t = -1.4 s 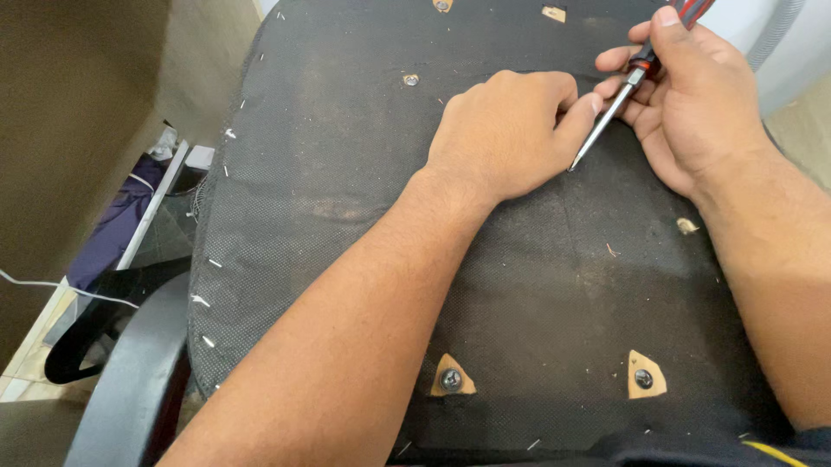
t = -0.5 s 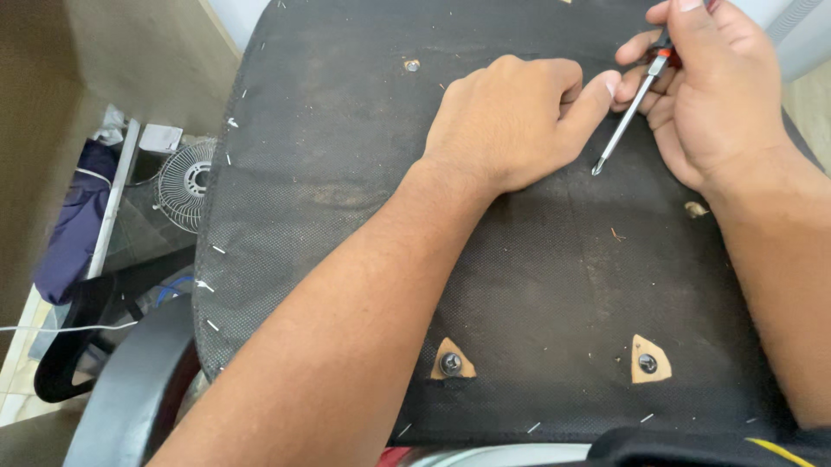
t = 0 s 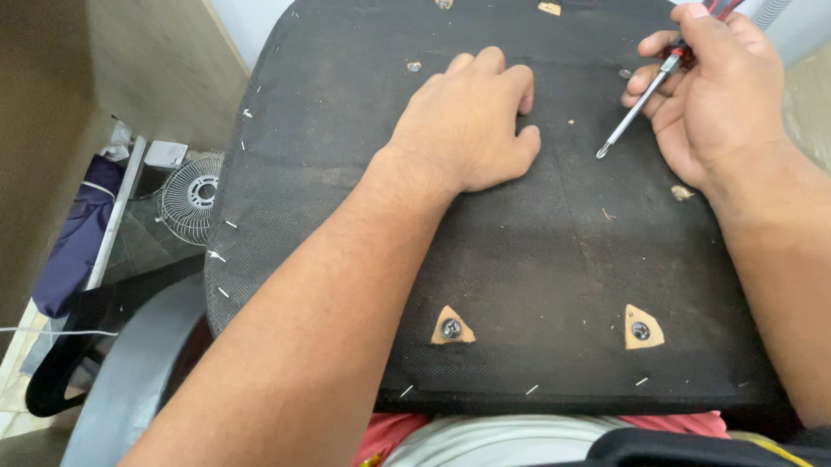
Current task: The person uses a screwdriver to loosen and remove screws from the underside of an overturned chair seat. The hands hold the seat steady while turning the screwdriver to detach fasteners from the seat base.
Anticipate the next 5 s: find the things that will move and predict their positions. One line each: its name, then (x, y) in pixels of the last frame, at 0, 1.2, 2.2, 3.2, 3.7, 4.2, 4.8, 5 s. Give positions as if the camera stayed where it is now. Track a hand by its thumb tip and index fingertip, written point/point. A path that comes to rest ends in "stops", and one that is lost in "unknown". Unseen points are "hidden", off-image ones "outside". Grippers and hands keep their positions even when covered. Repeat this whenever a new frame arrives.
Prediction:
red and black screwdriver: (671, 62) (684, 36) (727, 50) (757, 26) (726, 29) (745, 43) (763, 47) (758, 45)
left hand: (527, 131)/(513, 107) (561, 119)/(557, 114) (607, 156)/(631, 141) (494, 92)/(509, 78) (560, 135)/(567, 125) (596, 146)/(628, 117) (672, 139)/(679, 106) (667, 164)/(655, 148)
right hand: (693, 15)/(682, 22) outside outside outside outside (821, 1)/(761, 31) outside/(773, 49) outside/(797, 8)

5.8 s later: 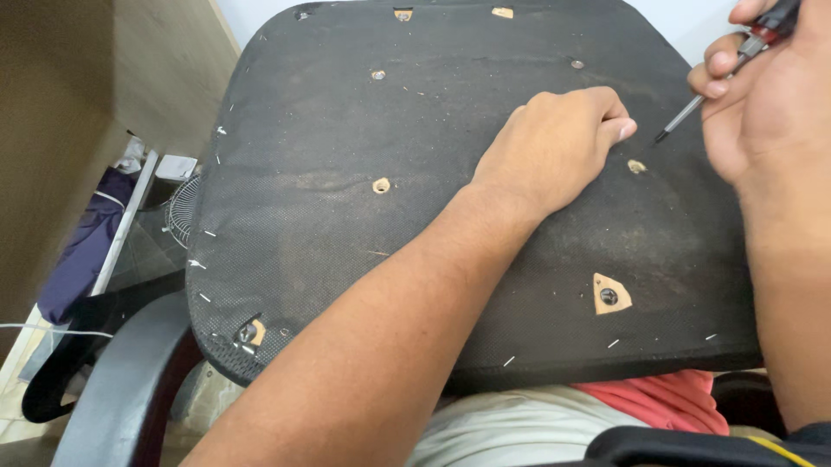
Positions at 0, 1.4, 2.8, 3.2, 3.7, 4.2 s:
red and black screwdriver: (752, 47) (761, 61) (736, 94) (729, 91) (722, 97) (750, 54)
left hand: (630, 120)/(617, 127) (677, 213)/(664, 203) (610, 135)/(592, 135) (701, 205)/(692, 189) (643, 137)/(635, 133) (689, 150)/(669, 145)
right hand: (808, 4)/(762, 39) outside/(776, 44) (810, 53)/(772, 77) (795, 55)/(761, 79) (793, 53)/(761, 80) (798, 32)/(765, 65)

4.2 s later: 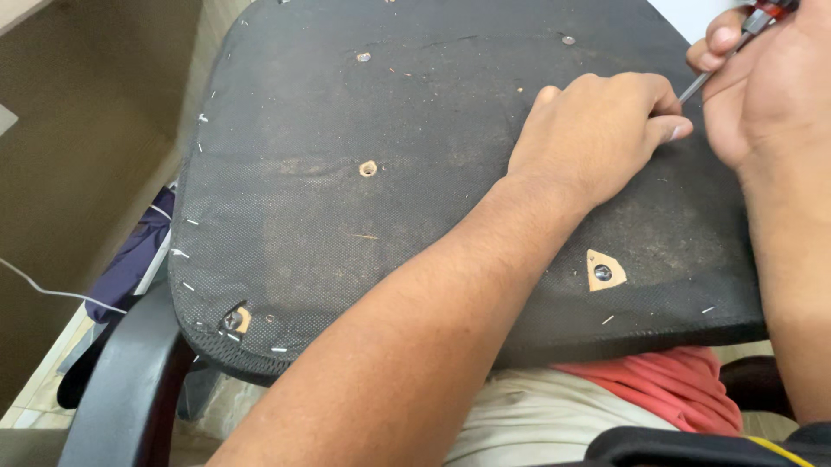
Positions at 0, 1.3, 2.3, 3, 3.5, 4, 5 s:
red and black screwdriver: (756, 22) (773, 17) (695, 35) (701, 37) (720, 32) (724, 36) (714, 29)
left hand: (690, 122)/(670, 119) (668, 143)/(636, 137) (660, 134)/(636, 129) (654, 127)/(646, 121) (651, 130)/(642, 123) (636, 140)/(636, 141) (634, 142)/(626, 144)
right hand: outside/(772, 33) outside outside/(705, 4) (681, 56)/(628, 63) (673, 78)/(647, 75) (678, 73)/(682, 70) (672, 75)/(671, 64)

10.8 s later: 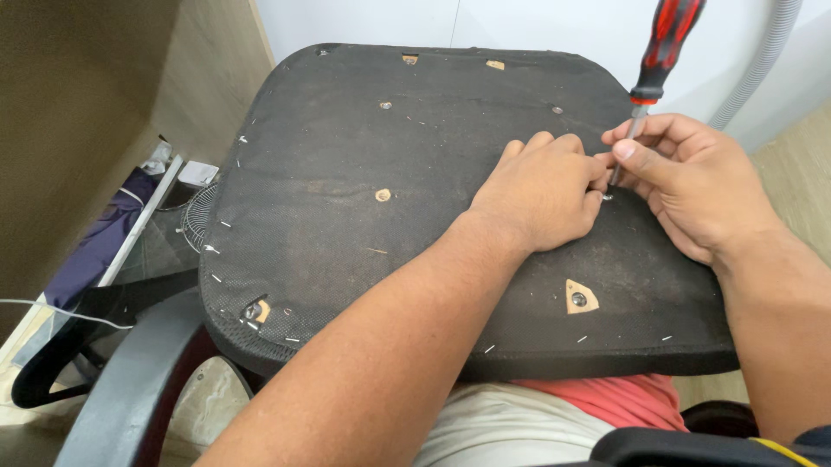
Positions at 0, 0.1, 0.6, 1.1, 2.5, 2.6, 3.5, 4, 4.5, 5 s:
red and black screwdriver: (641, 106) (647, 106) (667, 106) (670, 106) (664, 109) (666, 110) (665, 111) (676, 113) (671, 112) (681, 116)
right hand: (627, 143)/(623, 136) (626, 143)/(621, 137) (631, 139)/(631, 130) (638, 137)/(629, 134) (638, 140)/(637, 134) (635, 142)/(641, 135) (640, 138)/(640, 136) (642, 136)/(649, 137) (641, 135)/(640, 132) (651, 139)/(636, 130)

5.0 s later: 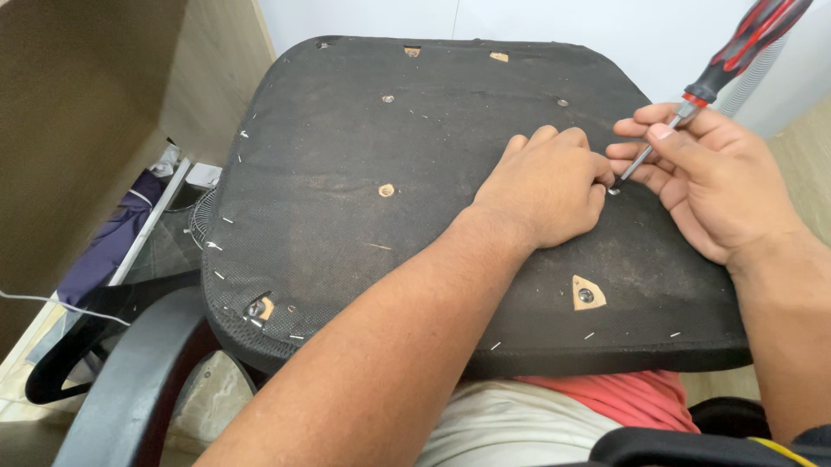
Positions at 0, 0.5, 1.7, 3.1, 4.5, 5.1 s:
red and black screwdriver: (689, 106) (669, 105) (677, 104) (673, 93) (687, 93) (677, 94)
left hand: (597, 189)/(605, 191) (594, 191)/(600, 192) (594, 190)/(602, 193) (599, 187)/(608, 185) (629, 229)/(608, 166) (627, 228)/(611, 170)

